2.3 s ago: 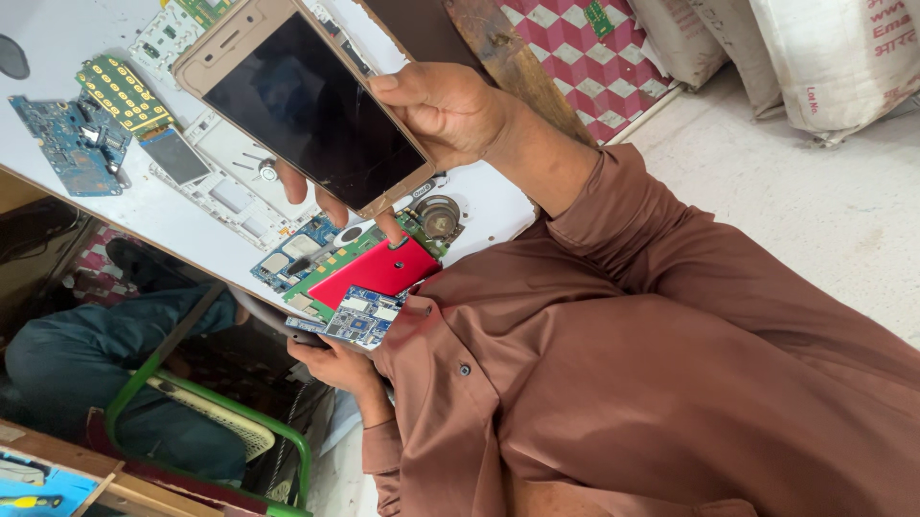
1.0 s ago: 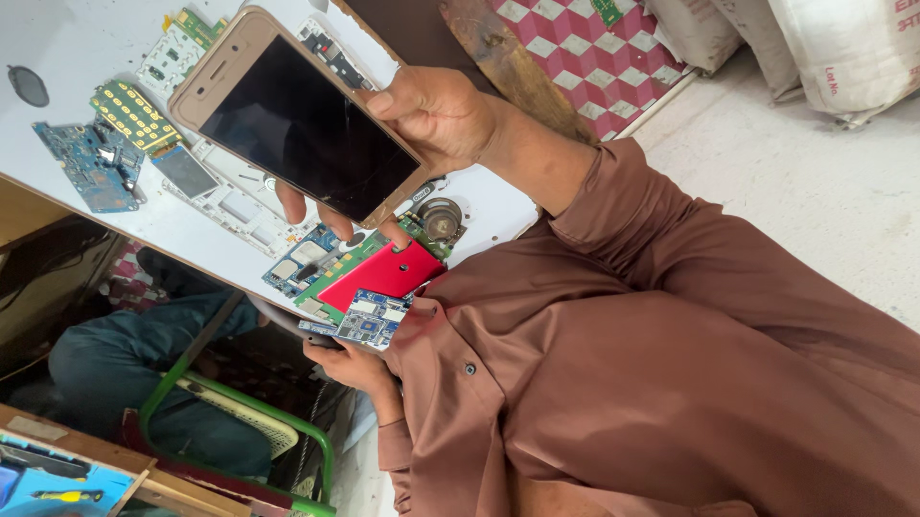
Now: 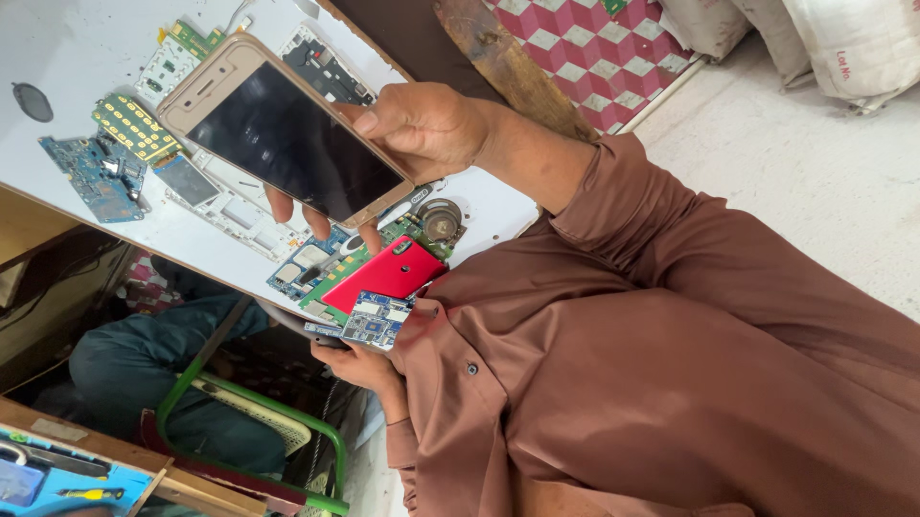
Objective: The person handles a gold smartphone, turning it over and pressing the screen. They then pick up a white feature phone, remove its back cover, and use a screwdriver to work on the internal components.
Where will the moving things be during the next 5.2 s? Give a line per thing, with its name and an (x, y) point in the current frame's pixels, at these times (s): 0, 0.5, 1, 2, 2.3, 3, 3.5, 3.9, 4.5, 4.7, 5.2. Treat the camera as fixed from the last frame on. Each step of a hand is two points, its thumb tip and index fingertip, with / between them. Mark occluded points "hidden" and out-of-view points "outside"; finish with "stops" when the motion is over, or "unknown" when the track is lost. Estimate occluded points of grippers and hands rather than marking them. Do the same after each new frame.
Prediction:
gold smartphone: (286, 132) (282, 144) (286, 151) (287, 150) (289, 151) (291, 151) (289, 150) (288, 147) (291, 145) (290, 146) (282, 131)
right hand: (361, 126)/(304, 157) (338, 130)/(271, 161) (340, 133)/(279, 165) (345, 127)/(292, 171) (343, 128)/(297, 169) (346, 127)/(307, 152) (349, 118)/(298, 182) (360, 125)/(294, 164) (357, 120)/(302, 152) (359, 125)/(302, 170) (350, 140)/(272, 148)

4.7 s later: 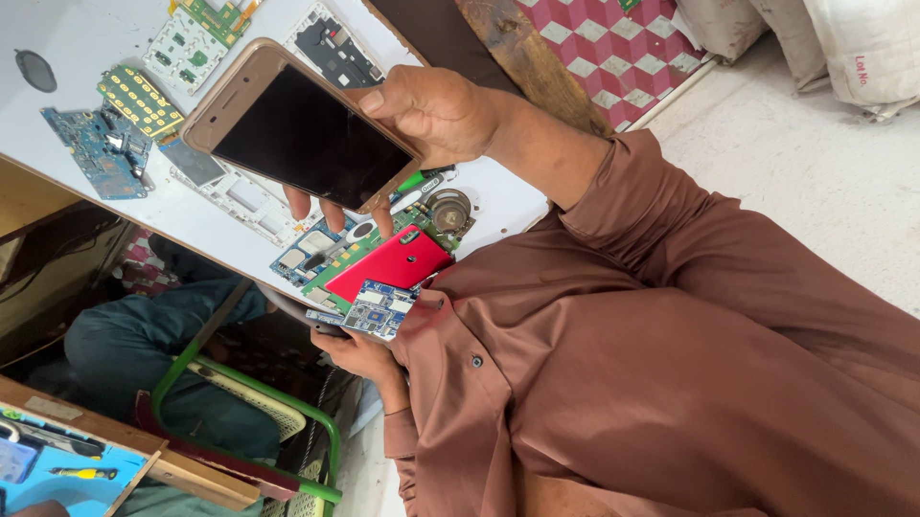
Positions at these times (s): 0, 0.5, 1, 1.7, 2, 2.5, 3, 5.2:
gold smartphone: (302, 126) (296, 109) (290, 104) (289, 103) (294, 104) (345, 95) (320, 59) hidden
left hand: (334, 301)/(310, 309) (331, 299)/(308, 309) (333, 297)/(308, 308) (334, 298)/(313, 307) (335, 300)/(313, 306) (333, 291)/(307, 302) (329, 280)/(303, 291) (329, 276)/(343, 292)
right hand: (373, 108)/(312, 152) (366, 121)/(284, 127) (357, 167)/(284, 115) (366, 175)/(283, 98) (365, 171)/(283, 108) (371, 135)/(291, 76) (367, 132)/(272, 43) unknown

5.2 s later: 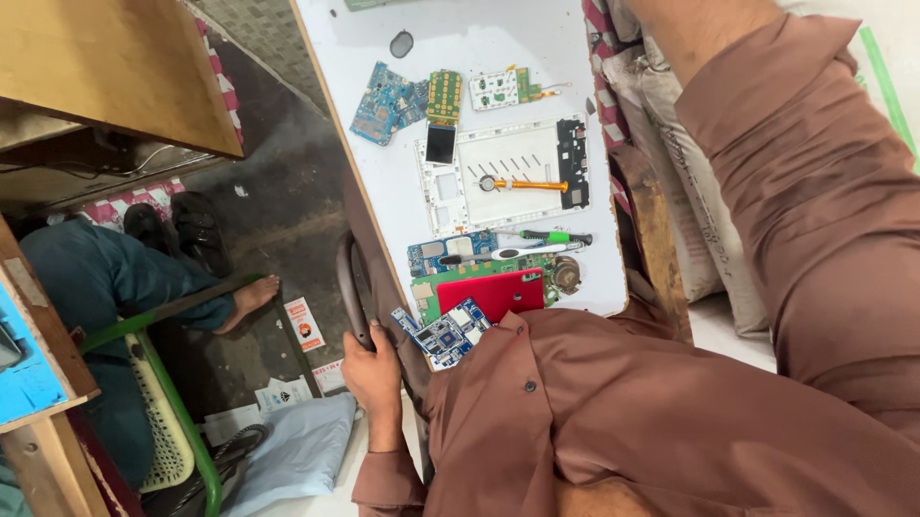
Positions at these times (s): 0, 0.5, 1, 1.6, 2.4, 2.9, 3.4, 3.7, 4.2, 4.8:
white feature phone: hidden hidden hidden (487, 194) (505, 190) (519, 238) (526, 263) (523, 266) stops
left hand: (374, 313)/(369, 335) (373, 313)/(366, 332) (363, 307)/(327, 299) (501, 208)/(460, 143) (510, 210)/(490, 147) (508, 251)/(517, 213) (507, 268)/(542, 245) (509, 274)/(518, 236) (505, 267)/(519, 244) (505, 260)/(517, 242)

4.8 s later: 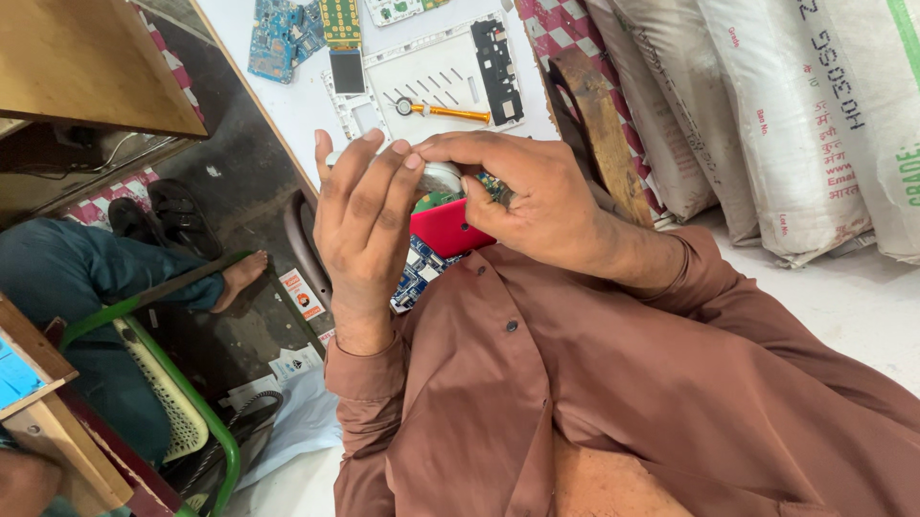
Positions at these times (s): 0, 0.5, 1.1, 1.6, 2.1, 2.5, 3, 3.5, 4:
white feature phone: (424, 174) (400, 174) (413, 149) (395, 155) (387, 155) (388, 151) (388, 159) (384, 165) (393, 167)
left hand: (420, 178)/(414, 151) (407, 179)/(395, 138) (413, 168)/(360, 107) (412, 172)/(350, 104) (423, 175)/(333, 106) (445, 185)/(334, 116) (448, 195)/(334, 124) (429, 198)/(331, 121) (401, 196)/(361, 114)
right hand: (464, 177)/(432, 146) (451, 191)/(427, 155) (461, 178)/(455, 137) (456, 193)/(436, 170) (457, 186)/(432, 167) (464, 183)/(436, 164) (460, 187)/(436, 169) (455, 205)/(430, 165) (450, 191)/(446, 173)

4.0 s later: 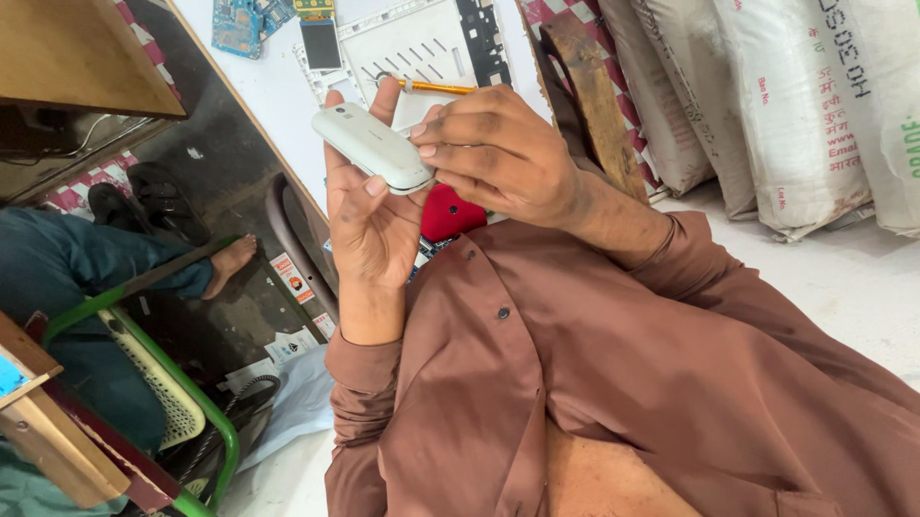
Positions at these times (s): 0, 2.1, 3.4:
white feature phone: (372, 148) (399, 195) (413, 198)
black phone battery: hidden (412, 208) (433, 209)
left hand: (382, 180)/(337, 90) (384, 210)/(371, 136) (411, 236)/(386, 141)
right hand: (434, 173)/(428, 154) (470, 99)/(472, 83) (423, 233)/(431, 180)

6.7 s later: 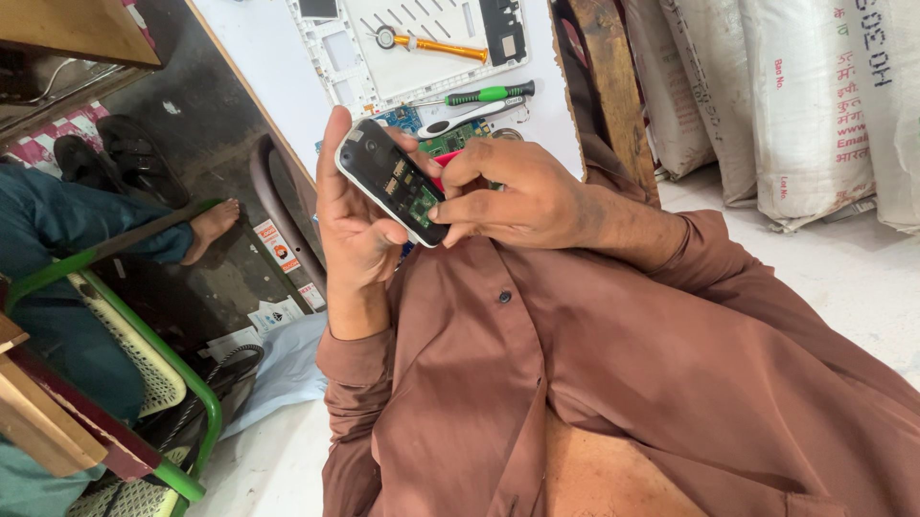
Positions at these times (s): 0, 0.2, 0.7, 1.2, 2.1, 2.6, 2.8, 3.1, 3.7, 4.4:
white feature phone: (392, 182) (397, 187) (432, 188) (434, 185) (438, 187) (448, 145) (443, 140) (451, 136) (444, 141) (401, 122)
left hand: (400, 239)/(344, 118) (412, 243)/(353, 129) (438, 226)/(402, 144) (437, 223)/(408, 141) (441, 232)/(411, 127) (468, 187)/(416, 107) (466, 184)/(413, 103) (468, 178)/(426, 98) (464, 174)/(410, 100) (435, 148)/(356, 71)
right hand: (444, 243)/(438, 218) (446, 250)/(441, 223) (435, 232)/(444, 152) (440, 200)/(450, 142) (443, 184)/(445, 130) (447, 171)/(449, 97) (446, 166)/(440, 92) (453, 155)/(436, 81) (458, 139)/(432, 82) (434, 171)/(407, 91)

